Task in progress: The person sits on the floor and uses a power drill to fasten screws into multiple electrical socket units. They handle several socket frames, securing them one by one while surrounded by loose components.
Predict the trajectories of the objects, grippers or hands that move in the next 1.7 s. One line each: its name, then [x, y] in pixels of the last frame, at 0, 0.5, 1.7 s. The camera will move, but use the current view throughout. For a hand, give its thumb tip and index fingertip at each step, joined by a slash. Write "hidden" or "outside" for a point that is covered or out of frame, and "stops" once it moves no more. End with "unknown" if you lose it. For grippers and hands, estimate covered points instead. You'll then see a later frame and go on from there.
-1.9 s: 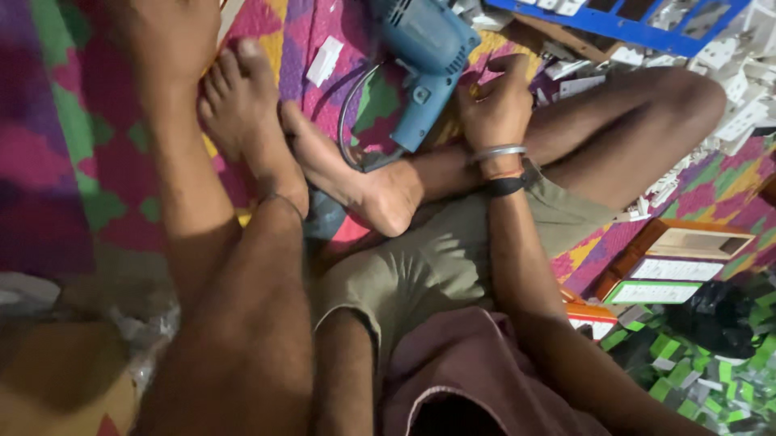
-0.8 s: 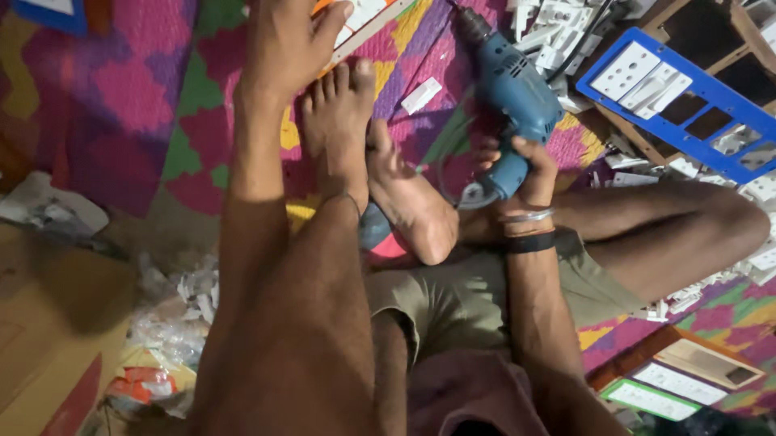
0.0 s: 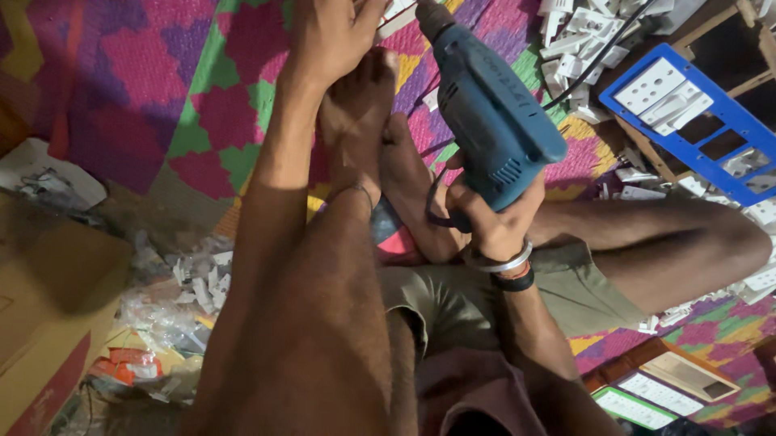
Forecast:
teal power drill: [495, 121] [493, 121] [471, 121]
orange socket box: [395, 12] [397, 12] [375, 23]
left hand: outside/[362, 5] outside/[356, 8] [361, 2]/outside
right hand: [459, 188]/[490, 142] [458, 185]/[493, 140] [436, 191]/[471, 149]

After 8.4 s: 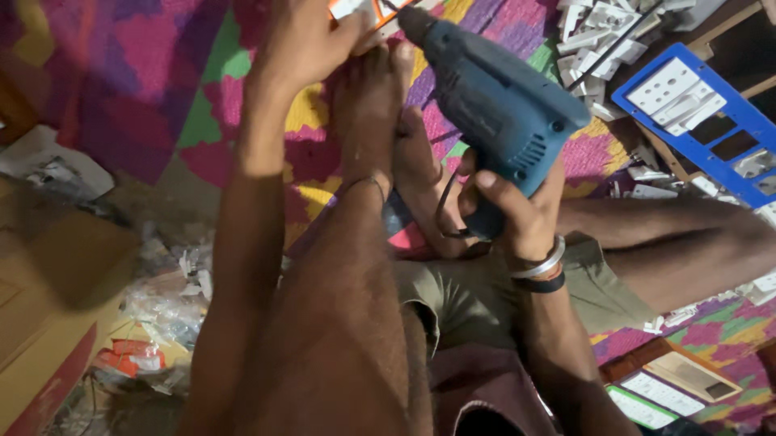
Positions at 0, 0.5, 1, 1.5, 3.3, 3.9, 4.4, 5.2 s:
teal power drill: [497, 109] [484, 111] [469, 114] [464, 111] [561, 185] [547, 150] [534, 138] hidden
orange socket box: [364, 12] [347, 16] outside outside outside hidden hidden hidden
left hand: [358, 8]/outside [347, 24]/outside [365, 7]/outside [353, 2]/outside outside unknown
right hand: [485, 177]/[487, 136] [472, 177]/[492, 132] [452, 184]/[510, 115] [447, 181]/[491, 111] [544, 221]/[564, 175] [544, 172]/[517, 161] [533, 166]/[506, 162] unknown

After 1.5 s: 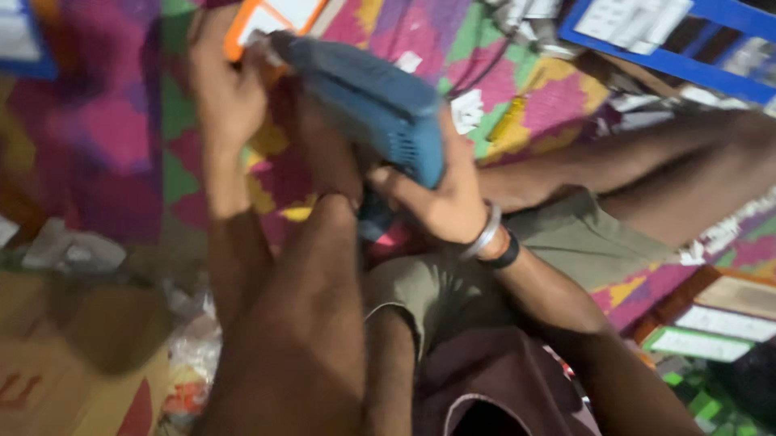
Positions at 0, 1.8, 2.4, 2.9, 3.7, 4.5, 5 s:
teal power drill: [370, 107] [515, 142] [498, 110] [489, 102] hidden [489, 104] [498, 103]
orange socket box: [276, 22] outside hidden hidden hidden hidden hidden
narrow white switch module: [409, 62] [409, 62] [409, 62] [409, 62] [409, 62] [409, 62] [385, 16]
left hand: [259, 42]/[241, 4] [177, 23]/outside unknown
right hand: [379, 177]/[397, 97] [509, 184]/[519, 130] [503, 133]/[474, 131] [498, 130]/[471, 134] unknown

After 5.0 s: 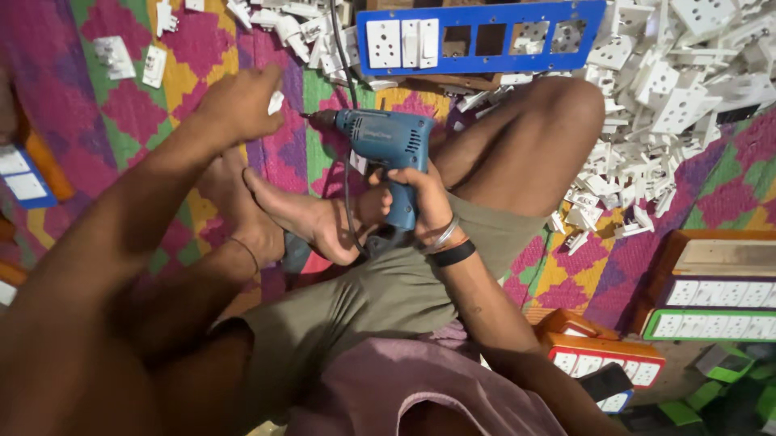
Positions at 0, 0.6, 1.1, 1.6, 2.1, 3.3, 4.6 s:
teal power drill: [388, 143] [386, 139] [389, 142] [418, 117] [423, 120] [367, 148] [369, 138]
short blue socket faceplate: [21, 177] [21, 177] [21, 177] [21, 177] [21, 177] [43, 142] [228, 99]
small wooden box base: [51, 167] [51, 167] [51, 167] [51, 167] [51, 167] [63, 138] [253, 116]
narrow white switch module: [275, 103] hidden hidden [304, 77] stops
left hand: [276, 116]/[270, 84] [325, 86]/[319, 66] [330, 116]/[334, 98] [360, 170]/[355, 153] [356, 168]/[354, 153] [45, 186]/[9, 180] [200, 145]/[142, 94]
right hand: [395, 171]/[383, 154] [394, 168]/[381, 156] [395, 169]/[382, 158] [431, 164]/[404, 155] [434, 165]/[411, 152] [374, 186]/[369, 166] [373, 159]/[366, 146]

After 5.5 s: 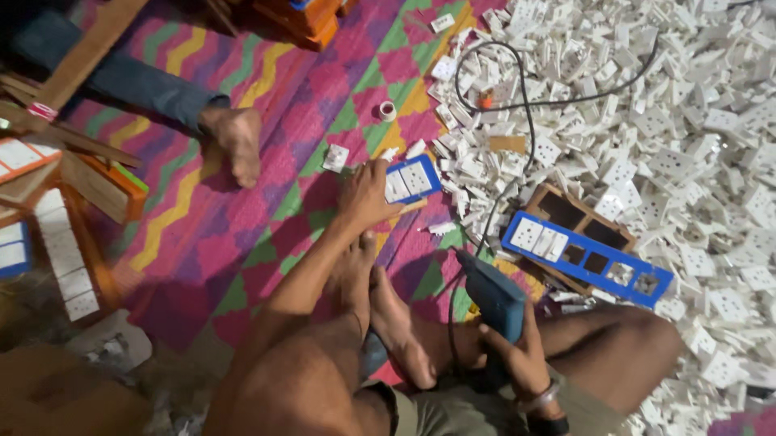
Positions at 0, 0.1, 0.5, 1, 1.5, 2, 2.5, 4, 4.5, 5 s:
teal power drill: [495, 300] [494, 300] [482, 280] [441, 234] [440, 235] [441, 237] [434, 238] [413, 240] stops
short blue socket faceplate: [403, 182] [400, 185] [383, 193] [369, 194] [367, 191] [370, 190] [374, 191] [370, 191] [362, 190] [361, 187]
small wooden box base: [407, 203] [405, 210] [389, 215] [382, 215] [380, 214] [385, 211] [390, 213] [390, 211] [385, 210] [385, 207]
left hand: [404, 208]/[385, 161] [404, 209]/[383, 162] [393, 207]/[382, 184] [397, 199]/[395, 182] [394, 197]/[392, 178] [393, 195]/[391, 177] [393, 199]/[395, 178] [384, 205]/[381, 183] [378, 207]/[372, 193] [378, 207]/[367, 190]
right hand: [485, 329]/[512, 290] [486, 329]/[506, 292] [469, 314]/[486, 289] [430, 268]/[449, 244] [429, 271]/[448, 248] [430, 272]/[451, 248] [424, 270]/[447, 236] [411, 276]/[430, 231] [409, 282]/[431, 239] [409, 279]/[430, 239]

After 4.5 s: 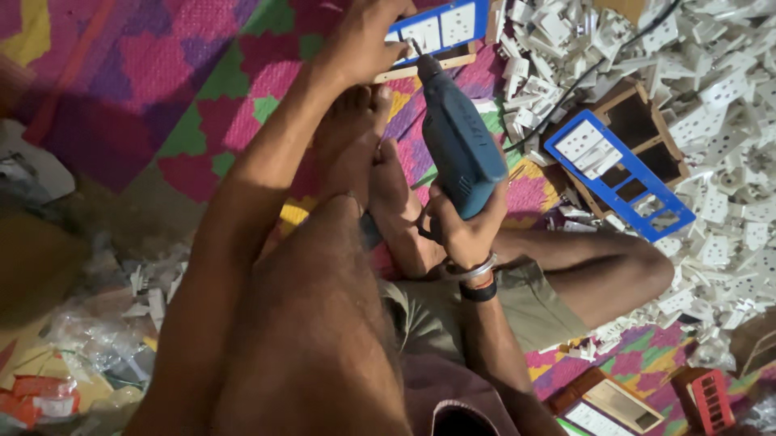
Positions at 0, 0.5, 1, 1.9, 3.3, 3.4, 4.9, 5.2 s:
teal power drill: [461, 143] [461, 135] [456, 130] [438, 139] [518, 189] [517, 186] [503, 150] [492, 136]
small wooden box base: [427, 63] [428, 58] [430, 58] [425, 63] [413, 50] [413, 50] [413, 50] hidden
left hand: [409, 46]/[408, 19] [409, 46]/[402, 12] [401, 39]/[408, 2] [376, 54]/[376, 24] unknown
right hand: [436, 190]/[486, 140] [436, 185]/[483, 138] [434, 177]/[483, 130] [421, 190]/[459, 144] [492, 223]/[515, 198] [489, 220]/[511, 196] [472, 193]/[502, 168] [464, 180]/[503, 149]

